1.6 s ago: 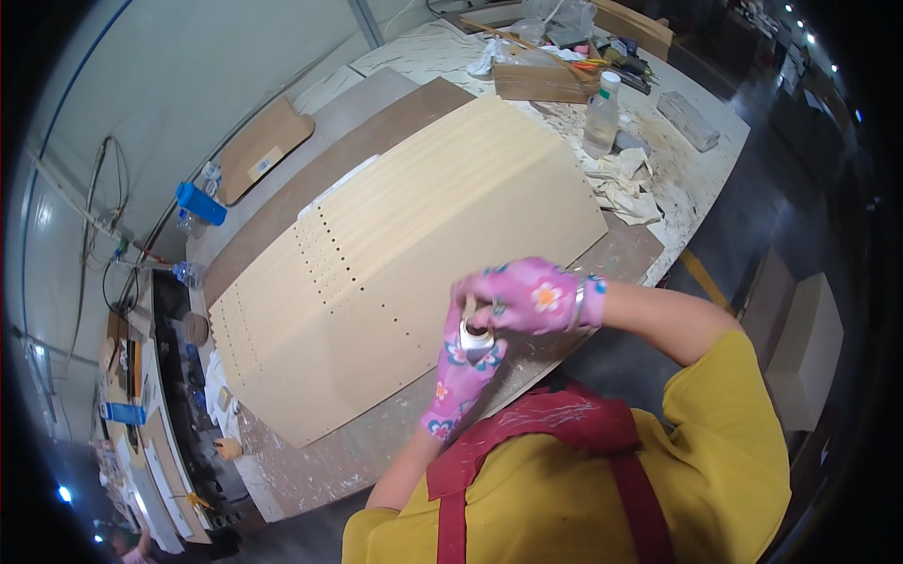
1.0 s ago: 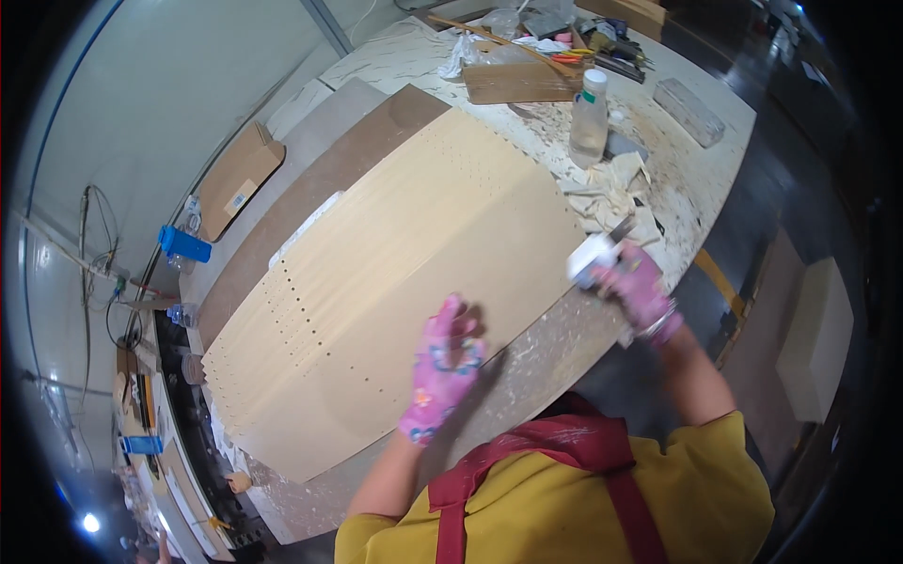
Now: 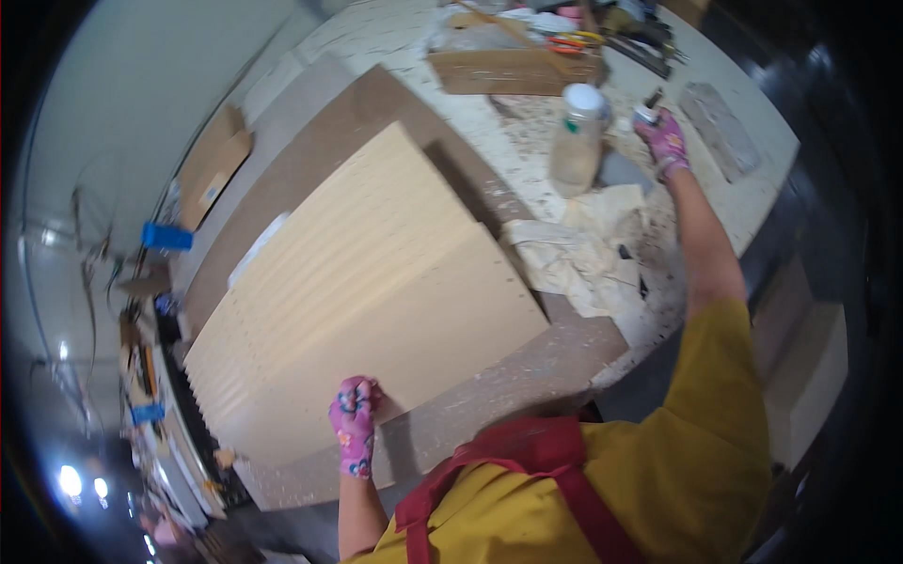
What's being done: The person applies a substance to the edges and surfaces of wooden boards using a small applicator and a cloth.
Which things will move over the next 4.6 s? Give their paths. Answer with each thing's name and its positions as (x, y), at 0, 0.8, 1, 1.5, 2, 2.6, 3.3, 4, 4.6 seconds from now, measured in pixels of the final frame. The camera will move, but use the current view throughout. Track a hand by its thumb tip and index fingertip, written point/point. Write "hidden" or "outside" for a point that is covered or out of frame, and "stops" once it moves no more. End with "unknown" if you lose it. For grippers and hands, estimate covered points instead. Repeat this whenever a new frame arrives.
rectangular sponge applicator block: hidden hidden hidden (213, 421) (213, 421) (223, 409) (224, 432) (237, 446) (232, 443)
left hand: (363, 382)/(371, 383) (389, 367)/(389, 362) (385, 376)/(385, 367) (325, 457)/(324, 453) (207, 484)/(194, 470) (226, 453)/(223, 441) (221, 448)/(221, 444) (226, 451)/(227, 450) (223, 452)/(223, 451)
right hand: (634, 124)/(648, 114) (696, 133)/(703, 120) (686, 138)/(694, 125) (400, 325)/(387, 300) (211, 440)/(203, 434) (227, 404)/(226, 398) (224, 433)/(229, 426) (238, 444)/(243, 443) (235, 441)/(238, 443)

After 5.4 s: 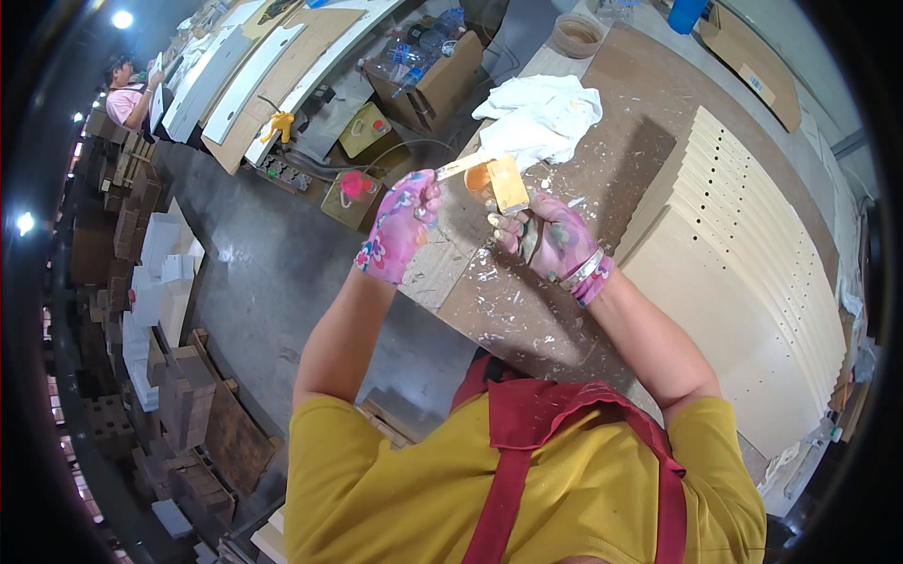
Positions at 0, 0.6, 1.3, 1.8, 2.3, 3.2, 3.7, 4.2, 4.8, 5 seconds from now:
rectangular sponge applicator block: (506, 185) (516, 181) (536, 180) (528, 192) (511, 188) (505, 178) (496, 182) (506, 172) (498, 171) (499, 182)
narrow putty-coated metal blade: (463, 165) (485, 186) (479, 181) (483, 179) (461, 176) (469, 188) (472, 184) (486, 190) (484, 192) (477, 186)
left hand: (430, 175)/(435, 179) (446, 217)/(458, 196) (460, 191)/(457, 183) (467, 186)/(467, 183) (424, 186)/(428, 192) (441, 208)/(444, 212) (444, 202)/(450, 207) (455, 208)/(460, 211) (460, 209)/(464, 212) (458, 199)/(461, 204)
right hand: (527, 191)/(503, 187) (538, 186)/(514, 188) (564, 180)/(540, 187) (554, 194)/(529, 196) (536, 190)/(512, 192) (527, 183)/(506, 179) (514, 190)/(496, 185) (526, 183)/(505, 178) (517, 182)/(501, 178) (522, 188)/(503, 186)

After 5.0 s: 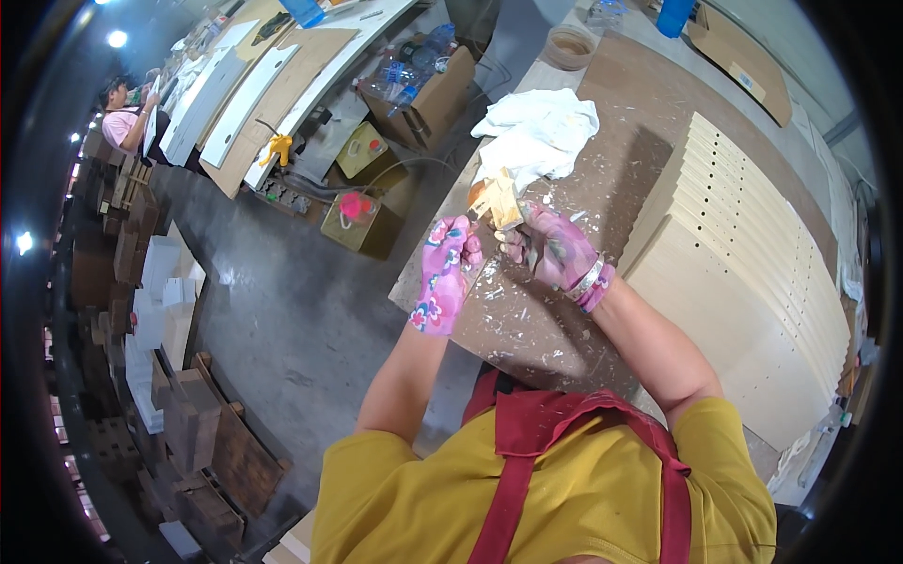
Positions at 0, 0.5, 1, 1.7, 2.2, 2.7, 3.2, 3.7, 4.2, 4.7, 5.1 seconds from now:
narrow putty-coated metal blade: (481, 204) (458, 182) (468, 191) (477, 202) (477, 197) (491, 214) (470, 201) (457, 202) (455, 194) (477, 201) (476, 201)
left hand: (463, 219)/(466, 223) (437, 208)/(436, 207) (447, 214)/(449, 216) (449, 224)/(459, 229) (452, 215)/(459, 220) (459, 229)/(463, 235) (446, 217)/(448, 223) (433, 212)/(439, 219) (424, 215)/(430, 222) (460, 216)/(462, 223) (455, 218)/(455, 227)
right hand: (525, 205)/(506, 204) (535, 201)/(514, 204) (537, 198)/(514, 202) (533, 192)/(513, 192) (532, 204)/(518, 205) (531, 203)/(518, 202) (525, 208)/(510, 210) (510, 209)/(497, 170) (522, 193)/(515, 178) (541, 197)/(511, 198) (536, 200)/(523, 205)

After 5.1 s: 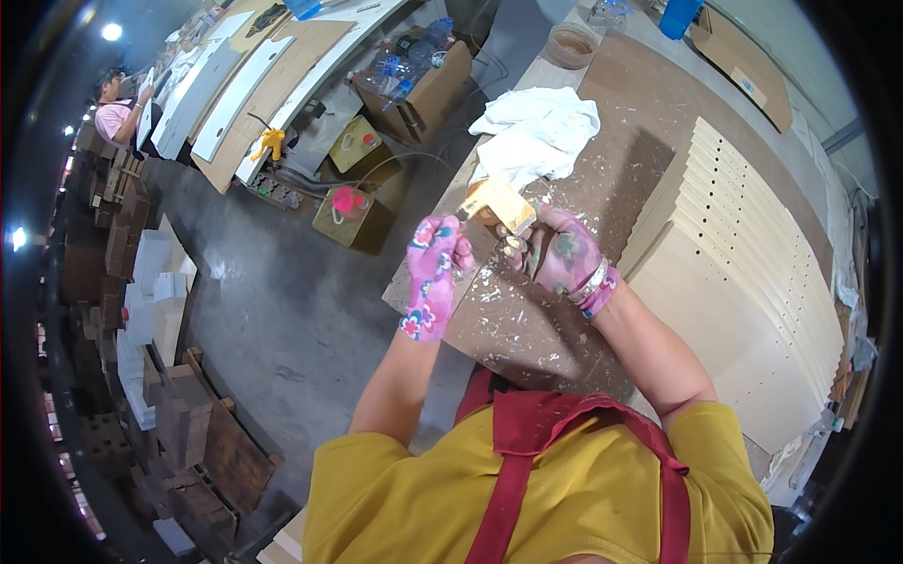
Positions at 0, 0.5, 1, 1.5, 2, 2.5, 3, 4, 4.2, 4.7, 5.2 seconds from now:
rectangular sponge applicator block: (509, 207) (510, 201) (503, 195) (504, 208) (513, 190) (498, 205) (526, 203) (570, 216) (733, 228) (687, 218) (720, 222)
narrow putty-coated metal blade: (476, 202) (468, 200) (502, 221) (491, 208) (483, 206) (481, 208) (462, 192) (471, 194) stops
left hand: (453, 219)/(453, 227) (445, 222)/(446, 229) (465, 237)/(468, 243) (465, 224)/(468, 232) (451, 224)/(455, 231) (459, 223)/(463, 231) (435, 209)/(435, 214) (451, 189)/(462, 167) (587, 252)/(580, 216) (657, 281)/(634, 217) (652, 279)/(634, 216)
right hand: (536, 202)/(523, 206) (537, 202)/(514, 205) (533, 198)/(515, 198) (529, 206)/(509, 206) (536, 192)/(518, 193) (522, 203)/(503, 203) (549, 209)/(527, 213) (594, 231)/(579, 201) (725, 259)/(739, 220) (695, 244)/(707, 214) (709, 245)/(720, 220)

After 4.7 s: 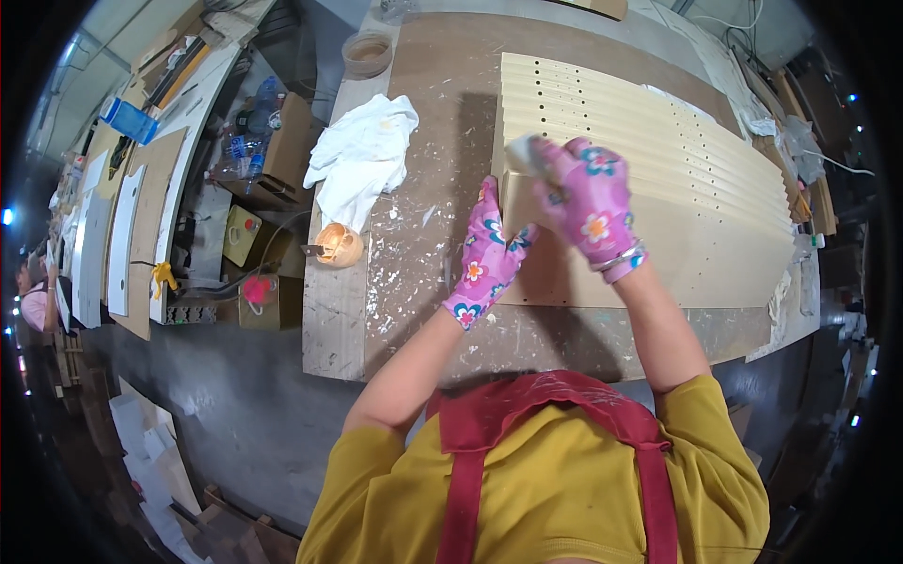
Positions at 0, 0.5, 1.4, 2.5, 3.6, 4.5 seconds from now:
rectangular sponge applicator block: (526, 157) (565, 140) (726, 193) (559, 136) (523, 96) (707, 139)
left hand: (536, 228)/(485, 181) (531, 229)/(484, 181) (492, 223)/(463, 184) (510, 227)/(478, 182) (507, 239)/(472, 192) (494, 241)/(475, 188)
right hand: (548, 177)/(545, 142) (566, 169)/(565, 139) (716, 206)/(726, 186) (576, 162)/(570, 133) (550, 110)/(542, 96) (700, 141)/(695, 144)

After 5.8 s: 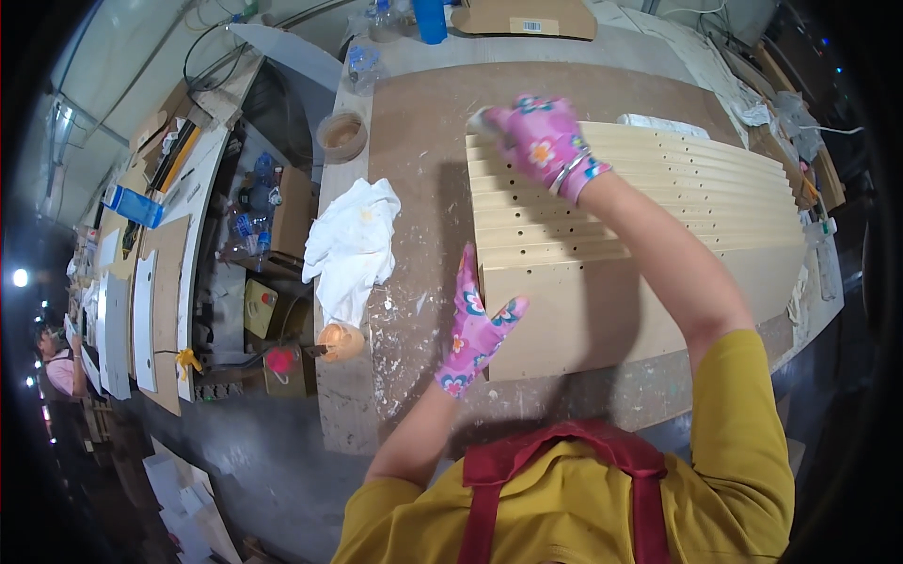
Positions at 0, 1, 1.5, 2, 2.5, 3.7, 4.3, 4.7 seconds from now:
rectangular sponge applicator block: (483, 123) (597, 127) (593, 148) (514, 139) (486, 148) (524, 196) (661, 141) (622, 143)
left hand: (525, 301)/(469, 250) (511, 301)/(459, 253) (506, 301)/(458, 259) (517, 304)/(464, 260) (519, 301)/(466, 256) (509, 301)/(462, 258) (499, 298)/(456, 260) (485, 299)/(450, 266)
right hand: (505, 142)/(491, 122) (608, 148)/(604, 131) (619, 160)/(601, 136) (548, 154)/(520, 140) (525, 164)/(496, 141) (558, 210)/(553, 183) (667, 159)/(665, 146) (643, 162)/(629, 143)

